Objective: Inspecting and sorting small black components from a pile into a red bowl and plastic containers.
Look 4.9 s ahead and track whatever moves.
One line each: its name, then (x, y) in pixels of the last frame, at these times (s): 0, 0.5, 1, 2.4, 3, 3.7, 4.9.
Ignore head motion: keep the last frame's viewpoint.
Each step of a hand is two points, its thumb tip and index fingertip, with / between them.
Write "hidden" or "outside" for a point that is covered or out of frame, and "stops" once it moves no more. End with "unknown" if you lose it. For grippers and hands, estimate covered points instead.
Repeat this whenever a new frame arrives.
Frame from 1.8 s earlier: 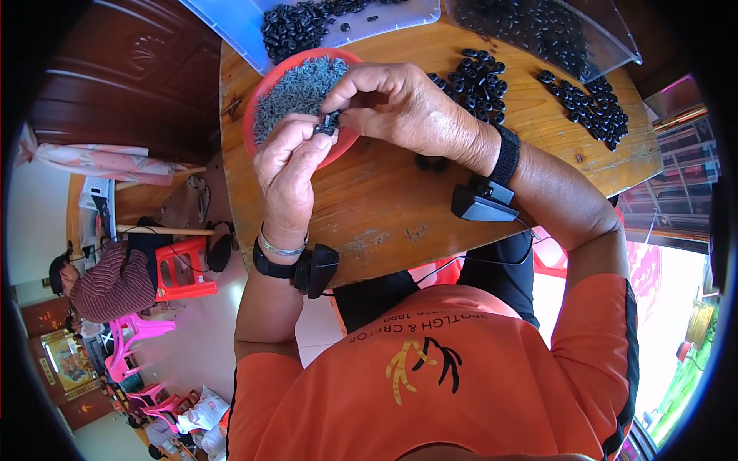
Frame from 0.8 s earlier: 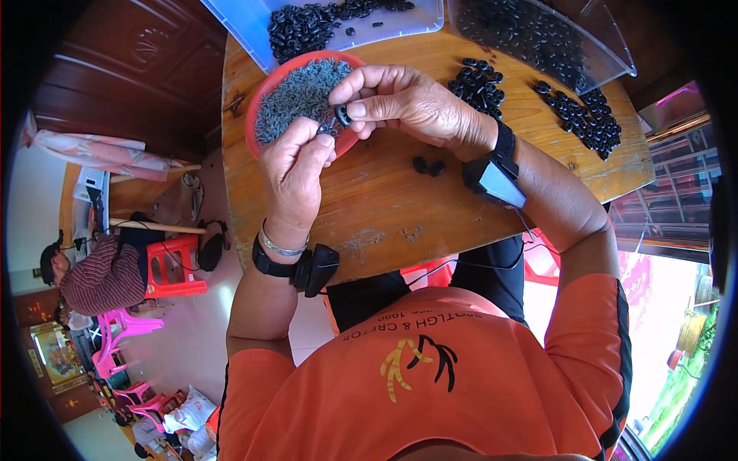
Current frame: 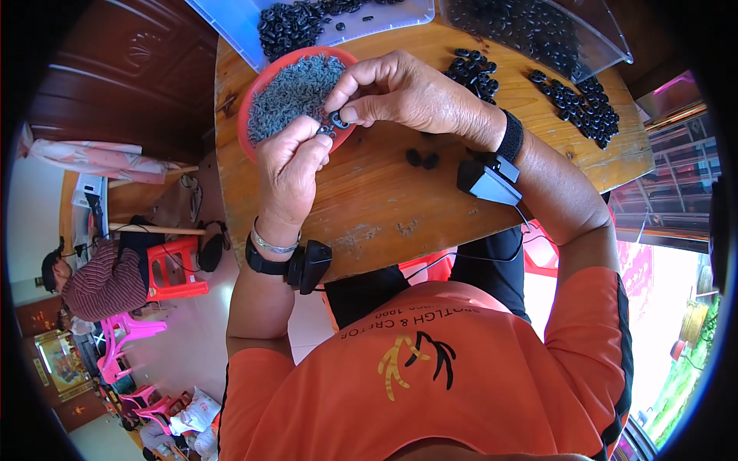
black oval plastic shell: (339, 119) (335, 123) (328, 118) (346, 113) (354, 93) hidden hidden
left hand: (322, 138)/(320, 154) (323, 135)/(324, 149) (320, 133)/(322, 146) (341, 122)/(350, 144) (287, 108)/(300, 103) (313, 131)/(332, 130) (299, 124)/(322, 122)
right hand: (343, 117)/(330, 112) (341, 120)/(326, 115) (342, 118)/(322, 107) (357, 136)/(338, 112) (361, 101)/(348, 82) (341, 148)/(325, 119) (343, 130)/(319, 110)

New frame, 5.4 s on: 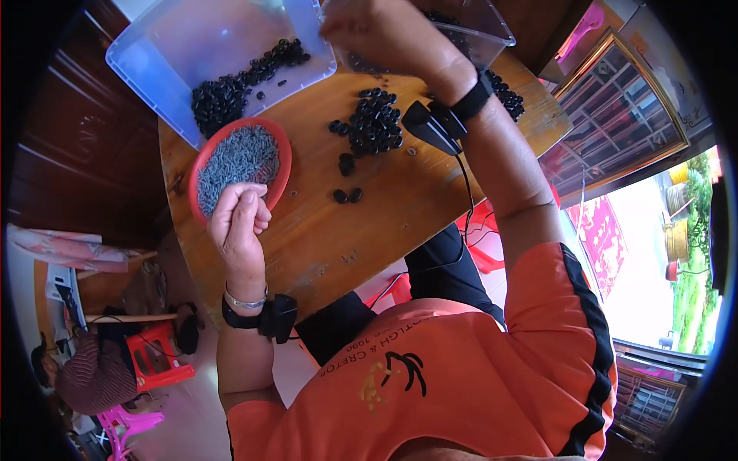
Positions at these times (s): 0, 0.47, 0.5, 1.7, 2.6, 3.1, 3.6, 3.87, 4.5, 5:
black oval plastic shell: hidden hidden hidden hidden hidden hidden hidden (337, 118) (262, 183) (262, 182)
right hand: (343, 35)/(335, 29) (356, 99)/(360, 95) (353, 104)/(356, 100) (347, 141)/(338, 134) (341, 149)/(342, 140) (336, 149)/(331, 143) (333, 154)/(331, 145) (337, 141)/(334, 130) (270, 178)/(264, 178) (273, 182)/(271, 183)

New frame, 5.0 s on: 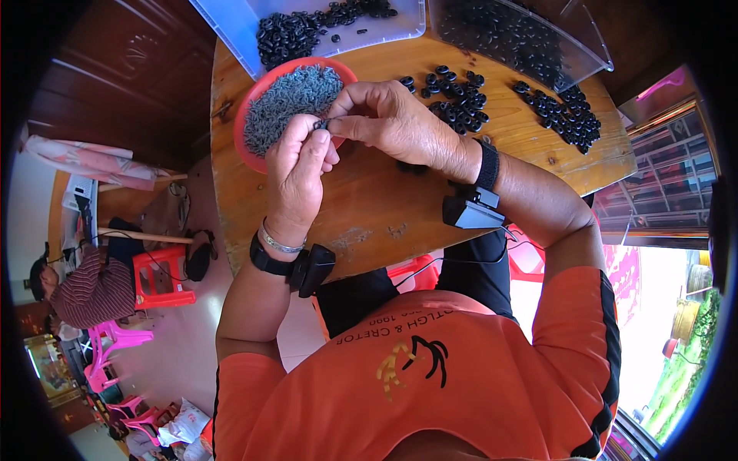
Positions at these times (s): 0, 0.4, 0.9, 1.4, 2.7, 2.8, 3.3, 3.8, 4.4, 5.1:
black oval plastic shell: (321, 124) (276, 113) (261, 111) (296, 115) (308, 125) (307, 125) (304, 122) stops
black oval plastic shell: hidden hidden hidden hidden hidden hidden hidden hidden (403, 83) (351, 73)
left hand: (322, 130)/(330, 134) (276, 116)/(287, 124) (261, 113)/(273, 120) (296, 118)/(305, 128) (311, 130)/(309, 133) (311, 129)/(310, 134) (305, 127)/(310, 137) stops
right hand: (333, 128)/(330, 128) (323, 116)/(321, 105) (314, 98)/(313, 92) (314, 105)/(304, 107) (326, 121)/(322, 116) (324, 120)/(321, 116) (319, 118)/(318, 114) (411, 66)/(397, 63) (419, 82)/(403, 76) (363, 83)/(344, 68)

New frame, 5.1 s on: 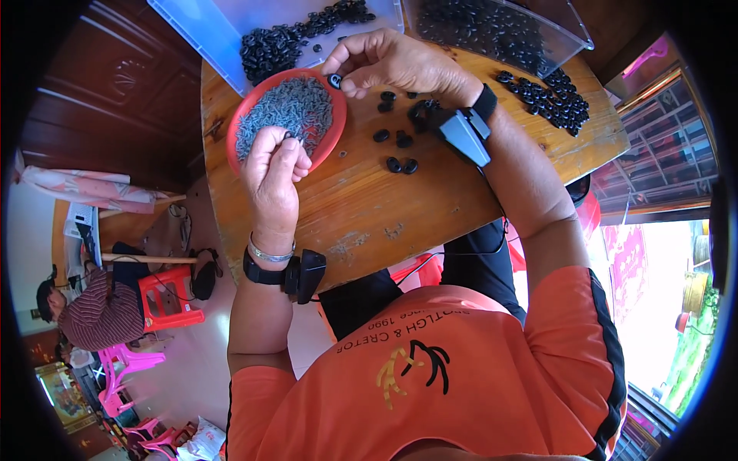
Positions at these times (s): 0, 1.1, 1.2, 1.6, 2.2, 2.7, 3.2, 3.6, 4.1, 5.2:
black oval plastic shell: (334, 81) (290, 121) (291, 123) (290, 112) (289, 117) (286, 124) (288, 127) (293, 130) hidden hidden
left hand: (290, 139)/(297, 144) (285, 138)/(296, 143) (283, 139)/(295, 144) (276, 138)/(281, 150) (285, 141)/(288, 147) (286, 140)/(291, 148) (284, 138)/(294, 145) (284, 136)/(293, 151) (286, 132)/(304, 141) (285, 135)/(302, 140)
right hand: (346, 90)/(327, 76) (302, 111)/(293, 111) (304, 114)/(294, 113) (305, 105)/(293, 99) (303, 117)/(293, 108) (301, 124)/(291, 116) (299, 129)/(291, 123) (301, 151)/(299, 126) (310, 150)/(300, 136) (395, 79)/(390, 68)

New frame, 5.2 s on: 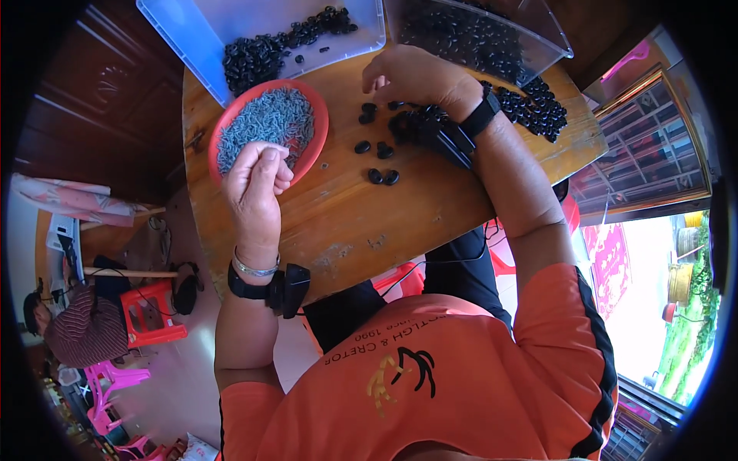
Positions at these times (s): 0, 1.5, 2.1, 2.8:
red bowl of small gray pins: (269, 134) (269, 134) (269, 134) (285, 145)
black oval plastic shell: hidden (293, 148) (282, 145) (268, 145)
left hand: (269, 148)/(286, 154) (285, 150)/(293, 159) (286, 149)/(290, 154) (265, 148)/(272, 151)
right hand: (377, 92)/(372, 80) (301, 148)/(288, 143) (295, 147)/(290, 143) (326, 152)/(330, 142)

